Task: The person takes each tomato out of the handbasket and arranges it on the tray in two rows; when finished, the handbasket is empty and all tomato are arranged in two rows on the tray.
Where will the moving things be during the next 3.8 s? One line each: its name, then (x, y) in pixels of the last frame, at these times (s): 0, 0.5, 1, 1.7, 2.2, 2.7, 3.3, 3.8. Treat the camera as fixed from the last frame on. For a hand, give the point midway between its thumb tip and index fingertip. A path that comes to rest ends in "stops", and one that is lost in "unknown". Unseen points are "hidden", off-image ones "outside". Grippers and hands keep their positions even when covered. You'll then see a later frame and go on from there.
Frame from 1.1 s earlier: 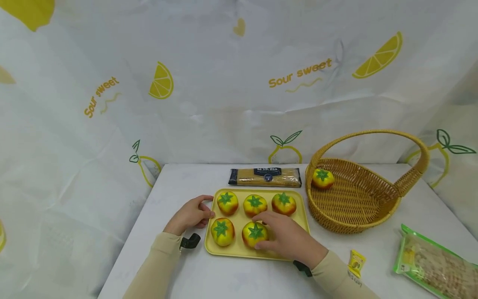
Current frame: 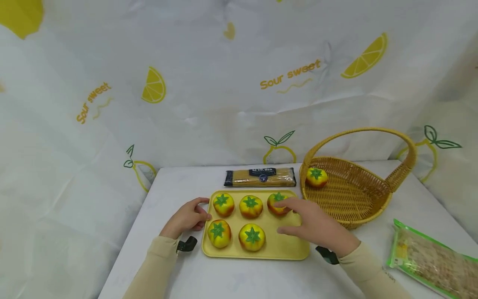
yellow-red tomato with green top: (317, 177) (317, 177) (316, 176) (317, 177) (320, 178) (325, 190) (294, 217) (286, 229)
right hand: (283, 219) (327, 184) (324, 175) (317, 176) (321, 178) (326, 189) (297, 218) (287, 231)

